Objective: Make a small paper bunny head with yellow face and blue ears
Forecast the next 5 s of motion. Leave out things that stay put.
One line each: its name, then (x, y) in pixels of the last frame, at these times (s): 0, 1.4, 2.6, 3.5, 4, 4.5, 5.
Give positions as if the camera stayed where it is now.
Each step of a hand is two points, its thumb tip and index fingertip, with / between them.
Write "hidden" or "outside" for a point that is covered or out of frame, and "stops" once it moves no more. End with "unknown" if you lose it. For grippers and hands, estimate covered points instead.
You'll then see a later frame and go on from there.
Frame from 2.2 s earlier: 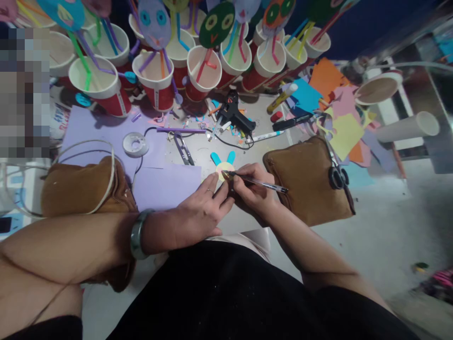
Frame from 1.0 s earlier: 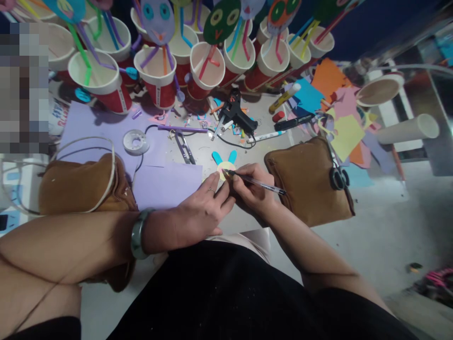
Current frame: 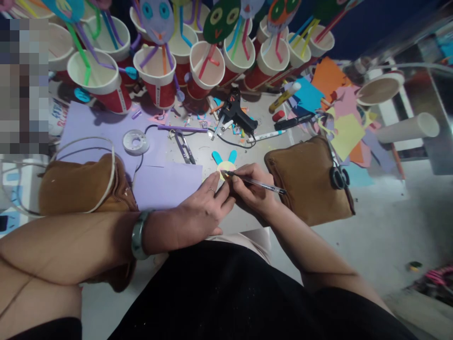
black pen: (256, 182) (256, 181) (268, 177) (269, 177) (269, 177) (270, 170) (267, 170)
right hand: (233, 178)/(235, 177) (235, 175)/(237, 176) (245, 171)/(248, 174) (244, 172)/(249, 175) (244, 171)/(249, 174) (250, 166)/(253, 170) (247, 167)/(250, 169)

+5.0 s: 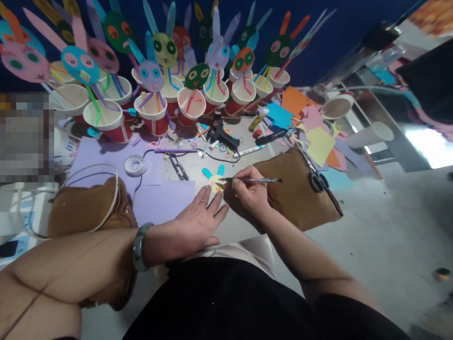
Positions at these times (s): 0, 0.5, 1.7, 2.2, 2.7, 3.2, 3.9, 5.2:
black pen: (251, 180) (247, 182) (242, 189) stops
right hand: (234, 179)/(237, 181) (230, 179)/(234, 181) (225, 186)/(227, 187) stops

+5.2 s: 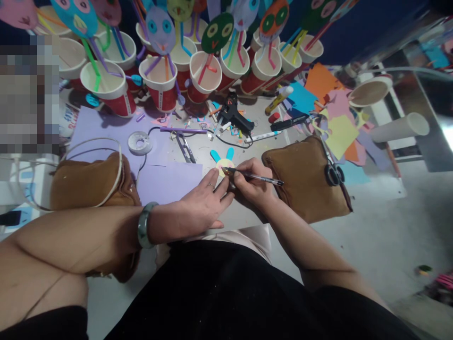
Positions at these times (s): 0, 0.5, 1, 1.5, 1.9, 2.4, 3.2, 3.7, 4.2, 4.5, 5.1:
black pen: (254, 177) (263, 176) (262, 176) (261, 175) (261, 175) (262, 176) (251, 180) (250, 179) (251, 179) (264, 177) (250, 180)
right hand: (235, 172)/(238, 173) (244, 170)/(248, 172) (243, 170)/(246, 172) (242, 170)/(246, 173) (243, 170)/(246, 173) (243, 170)/(248, 172) (233, 175)/(236, 177) (234, 175)/(237, 176) (234, 174)/(238, 176) (243, 171)/(247, 173) (232, 176)/(235, 176)

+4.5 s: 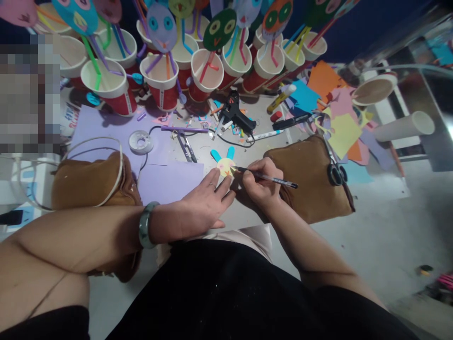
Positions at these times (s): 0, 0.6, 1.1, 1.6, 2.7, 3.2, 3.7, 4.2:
black pen: (265, 177) (251, 180) (266, 175) (263, 175) (264, 175) (266, 176) (277, 186) (269, 180)
right hand: (244, 170)/(249, 173) (233, 175)/(236, 176) (246, 169)/(251, 172) (243, 169)/(248, 172) (245, 169)/(249, 172) (246, 169)/(251, 173) (251, 177)/(258, 181) (245, 173)/(251, 174)

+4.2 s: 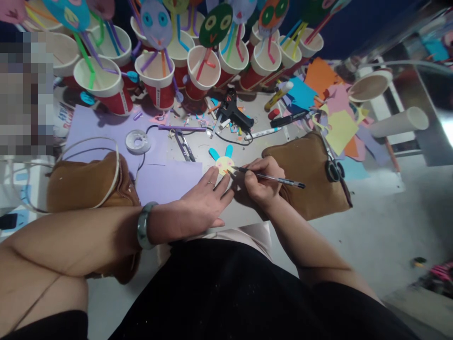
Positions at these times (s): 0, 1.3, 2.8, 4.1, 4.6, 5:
black pen: (268, 178) (252, 176) (263, 171) (267, 172) (254, 175) (252, 175)
right hand: (244, 171)/(250, 172) (233, 171)/(238, 173) (243, 167)/(249, 170) (246, 165)/(252, 168) (235, 170)/(238, 172) (235, 170)/(238, 172)

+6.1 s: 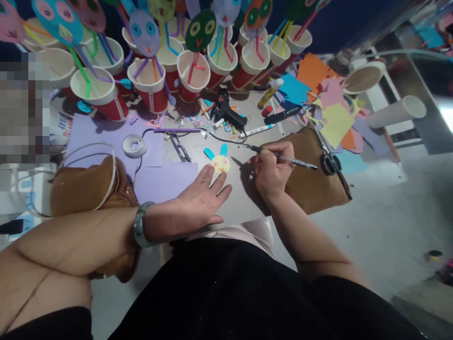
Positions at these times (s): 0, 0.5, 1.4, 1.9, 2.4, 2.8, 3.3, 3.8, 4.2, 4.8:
black pen: (278, 158) (275, 157) (260, 170) stops
right hand: (262, 146)/(266, 152) (253, 150)/(259, 153) (240, 166)/(245, 168) stops

